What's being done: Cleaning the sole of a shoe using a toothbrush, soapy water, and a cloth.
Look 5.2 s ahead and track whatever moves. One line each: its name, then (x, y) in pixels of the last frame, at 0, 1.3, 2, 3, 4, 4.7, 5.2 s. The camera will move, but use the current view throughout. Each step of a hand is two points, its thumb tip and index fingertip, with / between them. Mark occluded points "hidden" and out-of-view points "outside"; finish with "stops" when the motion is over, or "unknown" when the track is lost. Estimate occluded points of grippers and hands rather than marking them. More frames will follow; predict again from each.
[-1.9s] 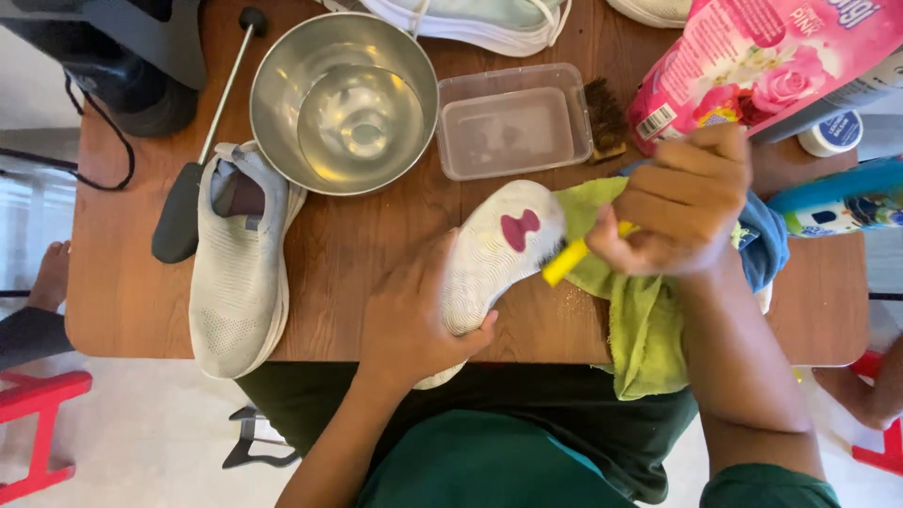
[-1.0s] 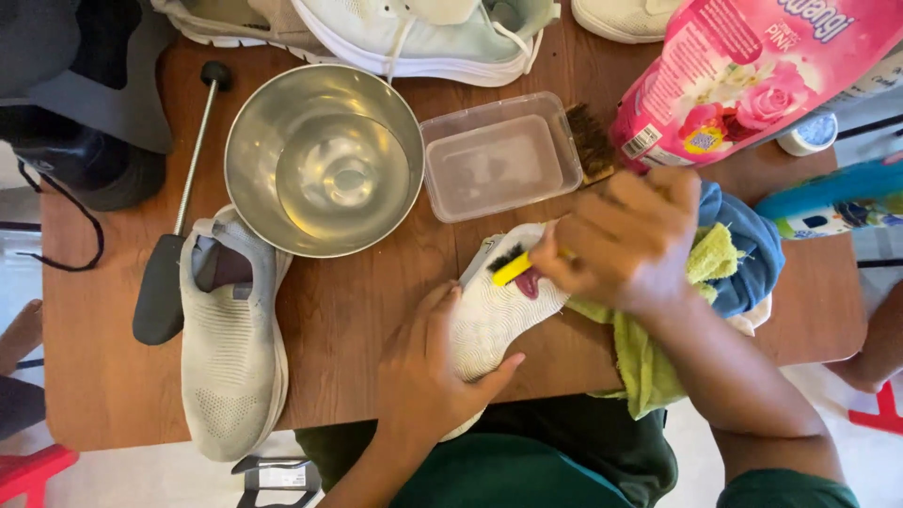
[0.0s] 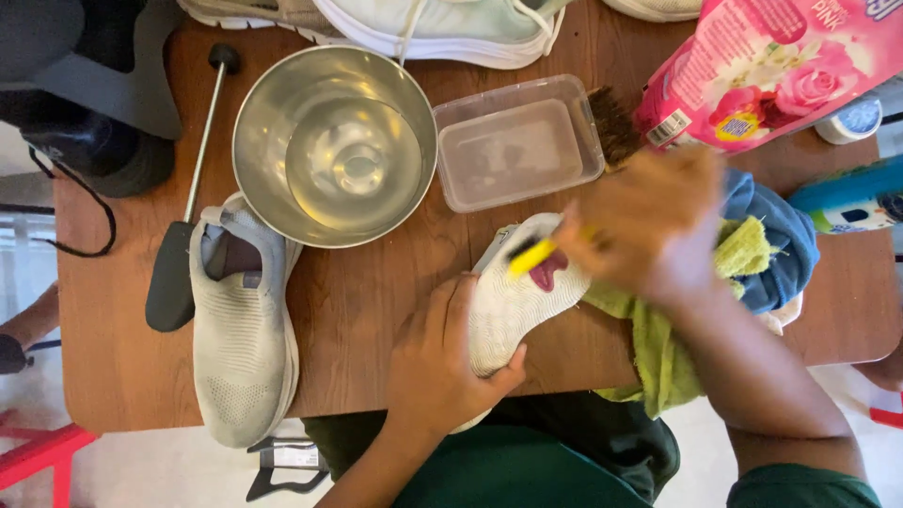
yellow brush with black bristles: (536, 254) (531, 289) (549, 283) (569, 254) (570, 242) (553, 254) (577, 226)
left hand: (520, 348)/(472, 283) (518, 350)/(473, 274) (508, 334)/(477, 268) (520, 321)/(485, 256) (522, 324)/(487, 253) (529, 321)/(490, 252) (527, 322)/(497, 240)
right hand: (569, 202)/(599, 248) (569, 216)/(595, 255) (576, 216)/(612, 249) (600, 195)/(624, 233) (604, 187)/(616, 226) (582, 205)/(611, 248) (598, 173)/(638, 215)

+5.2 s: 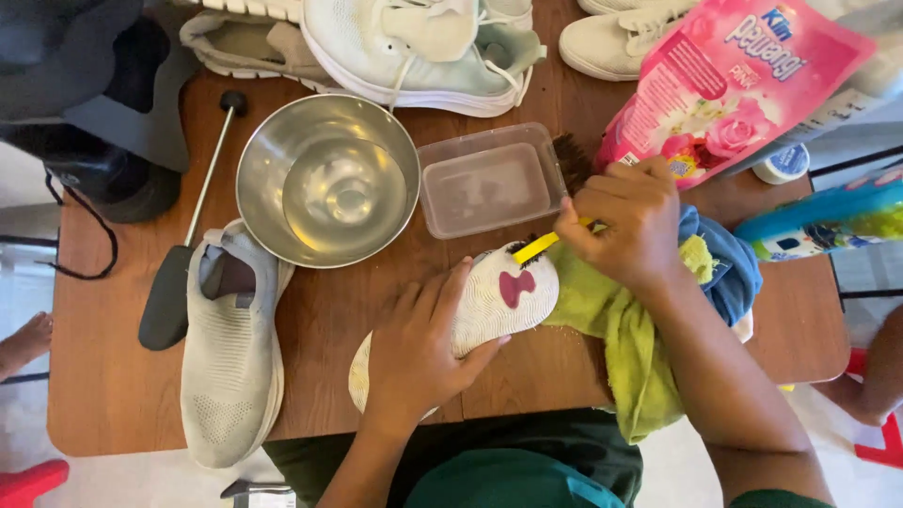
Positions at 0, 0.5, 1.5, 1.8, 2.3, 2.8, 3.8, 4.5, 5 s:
sneaker with white sole and magenta patches: (466, 322) (468, 316) (468, 315) (464, 315) (461, 317) (442, 331) (439, 334) (445, 330) (454, 326)
yellow brush with black bristles: (540, 246) (560, 278) (547, 283) (554, 265) (515, 321) (545, 260) (475, 312) (469, 323) (525, 268)
left hand: (498, 335)/(470, 258) (503, 333)/(489, 270) (443, 304)/(464, 266) (442, 302)/(461, 271) (441, 295)/(460, 269) (388, 348)/(380, 313) (374, 357)/(381, 323) (376, 354)/(379, 318) (382, 362)/(380, 326)
right hand: (556, 200)/(593, 237) (569, 229)/(611, 254) (565, 245)/(603, 271) (569, 227)/(607, 254) (543, 268)/(580, 285) (566, 252)/(578, 234) (493, 260)/(517, 303) (491, 278)/(508, 320) (550, 235)/(581, 277)

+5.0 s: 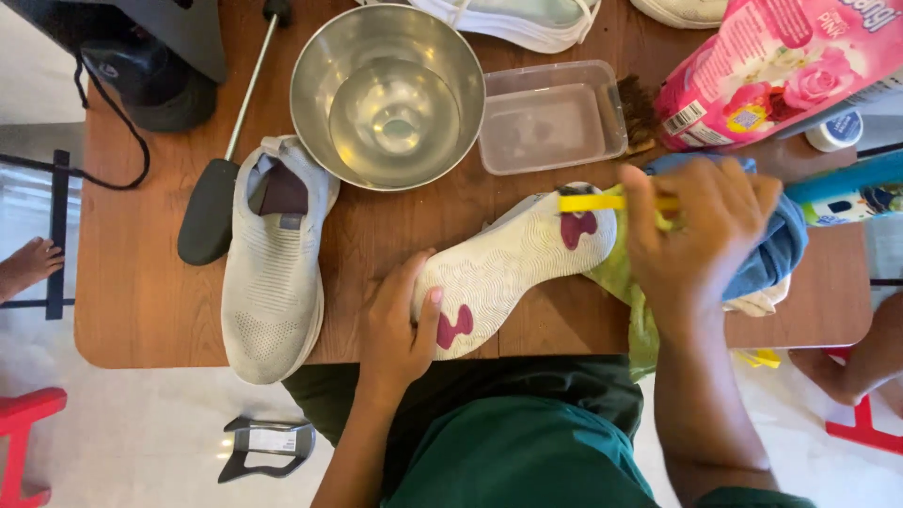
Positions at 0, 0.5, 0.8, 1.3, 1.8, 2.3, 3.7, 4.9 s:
sneaker with white sole and magenta patches: (508, 262) (529, 249) (593, 234) (584, 221) (584, 219) (583, 220) (578, 244) (574, 252)
yellow brush with black bristles: (595, 202) (726, 218) (693, 134) (557, 98) (564, 109) (564, 111) (586, 136) (598, 286)
left hand: (435, 292)/(430, 258) (512, 317)/(510, 244) (556, 300)/(553, 205) (562, 263)/(557, 187) (541, 233)/(548, 187) (539, 238)/(544, 192) (537, 339)/(521, 215) (528, 350)/(481, 242)
right hand: (630, 166)/(654, 214) (749, 228)/(763, 222) (744, 134)/(724, 113) (607, 115)/(594, 98) (604, 122)/(591, 106) (606, 122)/(595, 107) (634, 97)/(665, 135) (642, 258)/(644, 282)

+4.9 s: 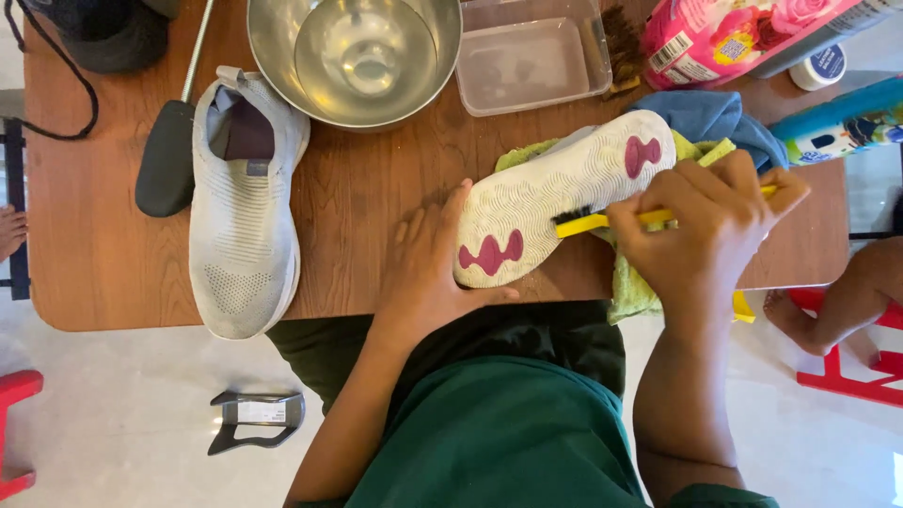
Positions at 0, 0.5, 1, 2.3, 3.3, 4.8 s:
sneaker with white sole and magenta patches: (562, 190) (561, 193) (562, 191) (546, 210) (565, 221) (476, 262)
yellow brush with black bristles: (587, 223) (552, 252) (508, 279) (565, 189) (607, 306) (549, 185)
left hand: (516, 295)/(465, 184) (506, 291)/(467, 185) (491, 294)/(466, 179) (504, 306)/(452, 214) (509, 326)/(496, 245) (476, 313)/(434, 235)
right hand: (632, 191)/(634, 215) (605, 216)/(609, 242) (544, 232)/(552, 253) (609, 153)/(611, 180) (587, 347)/(605, 296) (561, 214)/(588, 195)

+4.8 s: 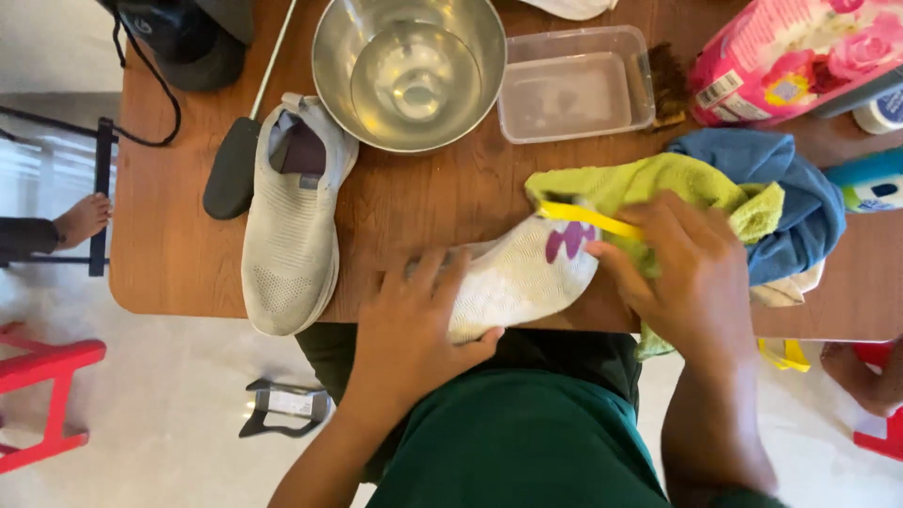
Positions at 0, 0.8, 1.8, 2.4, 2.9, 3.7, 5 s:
sneaker with white sole and magenta patches: (501, 282) (488, 265) (486, 273) (482, 272) (479, 259) (467, 268) (466, 274)
yellow brush with black bristles: (578, 214) (551, 264) (523, 232) (528, 220) (570, 211) (513, 249) (498, 262)
left hand: (497, 332)/(462, 254) (472, 326)/(441, 255) (477, 326)/(449, 249) (486, 314)/(476, 202) (478, 308)/(452, 209) (481, 314)/(454, 213) (481, 318)/(455, 222)
right hand: (588, 245)/(617, 227) (574, 232)/(586, 261) (538, 191)/(564, 216) (534, 175)/(564, 195) (595, 172)/(610, 193) (542, 201)/(554, 225) (524, 199)/(541, 231)

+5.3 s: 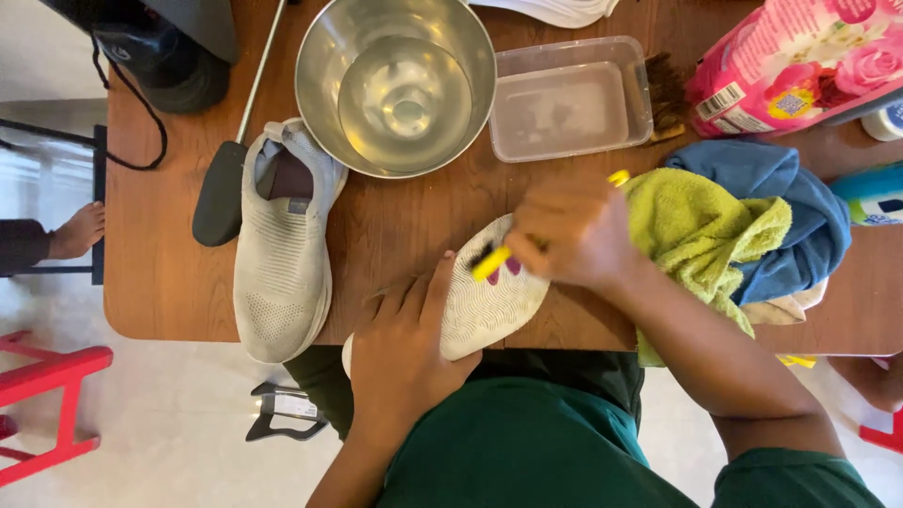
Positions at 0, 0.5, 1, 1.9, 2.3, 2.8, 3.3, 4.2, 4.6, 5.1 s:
sneaker with white sole and magenta patches: (463, 303) (454, 301) (464, 281) (461, 281) (464, 288) (454, 290) (456, 293) (461, 292) stops
yellow brush with black bristles: (495, 260) (507, 288) (555, 227) (525, 306) (526, 266) (501, 272) (524, 265) (504, 254) (511, 207) (510, 257)
left hand: (474, 342)/(446, 258) (470, 347)/(441, 245) (464, 339)/(438, 234) (473, 338)/(439, 235) (467, 342)/(436, 241) (473, 339)/(442, 245) (477, 338)/(441, 245) (470, 341)/(458, 253) (475, 338)/(436, 245) (474, 342)/(440, 246)
right hand: (533, 211)/(542, 241) (522, 226)/(561, 256) (562, 185)/(603, 213) (548, 240)/(564, 268) (548, 205)/(561, 233) (529, 235)/(540, 269) (548, 219)/(559, 245) (533, 209)/(537, 239) (542, 176)/(548, 211) (530, 206)/(539, 237)

